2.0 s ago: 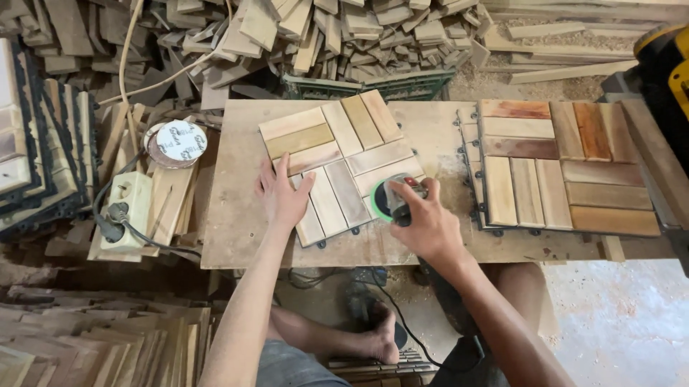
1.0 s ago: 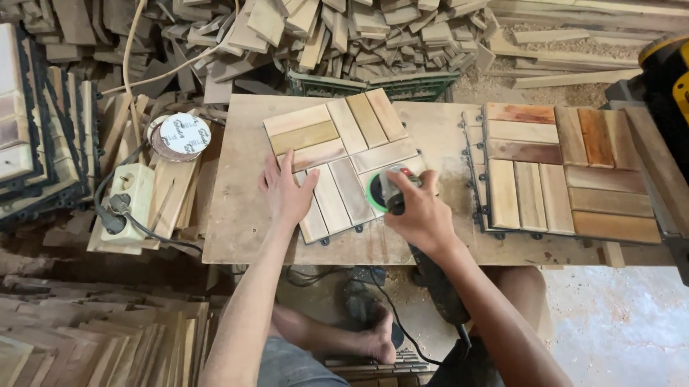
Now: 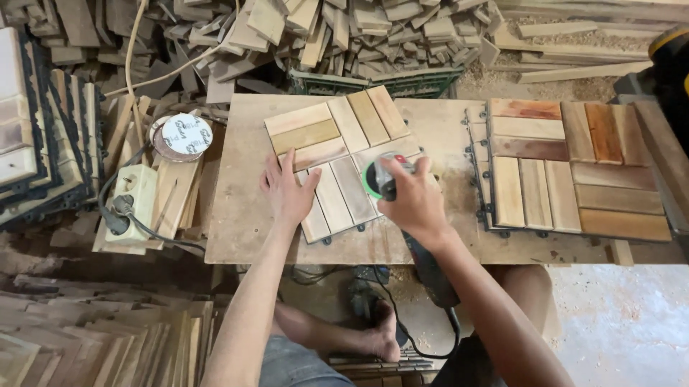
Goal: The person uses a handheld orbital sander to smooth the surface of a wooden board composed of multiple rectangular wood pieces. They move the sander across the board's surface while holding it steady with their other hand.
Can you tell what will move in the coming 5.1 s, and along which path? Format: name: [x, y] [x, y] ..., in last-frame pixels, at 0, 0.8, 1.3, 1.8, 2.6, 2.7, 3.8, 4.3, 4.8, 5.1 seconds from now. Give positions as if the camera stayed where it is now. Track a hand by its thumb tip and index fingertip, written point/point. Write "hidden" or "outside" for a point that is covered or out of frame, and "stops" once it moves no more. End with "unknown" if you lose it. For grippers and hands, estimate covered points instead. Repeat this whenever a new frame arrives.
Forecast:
dark handheld power sander with green pad: [410, 227] [427, 214] [448, 209] [403, 222] [410, 204] [398, 206] [397, 200] [414, 195] [434, 187] [393, 203]
right hand: [383, 204]/[382, 165] [402, 193]/[404, 157] [422, 186]/[432, 147] [372, 202]/[368, 160] [382, 183]/[382, 145] [372, 181]/[370, 143] [369, 177]/[368, 138] [390, 174]/[390, 137] [410, 161]/[417, 123] [368, 180]/[369, 139]

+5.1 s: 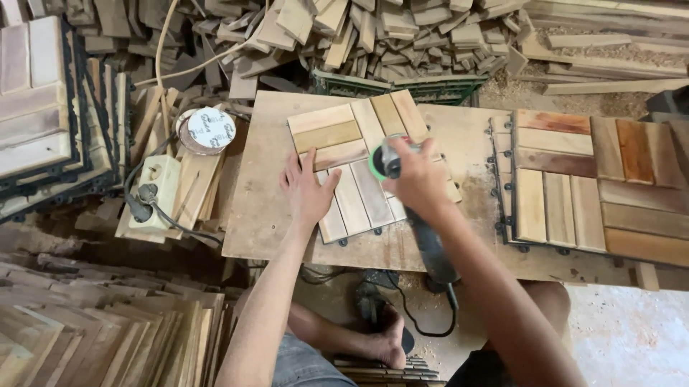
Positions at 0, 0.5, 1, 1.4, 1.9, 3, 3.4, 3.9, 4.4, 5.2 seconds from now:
dark handheld power sander with green pad: [412, 209] [446, 200] [417, 209] [436, 204] [440, 202] [462, 194] [459, 188] [416, 208] [464, 189] [450, 202]
right hand: [388, 184]/[391, 143] [420, 177]/[428, 139] [392, 185]/[392, 145] [412, 182]/[415, 143] [416, 180]/[421, 142] [437, 167]/[448, 129] [432, 160]/[446, 123] [385, 184]/[388, 141] [444, 159]/[456, 123] [426, 174]/[432, 138]

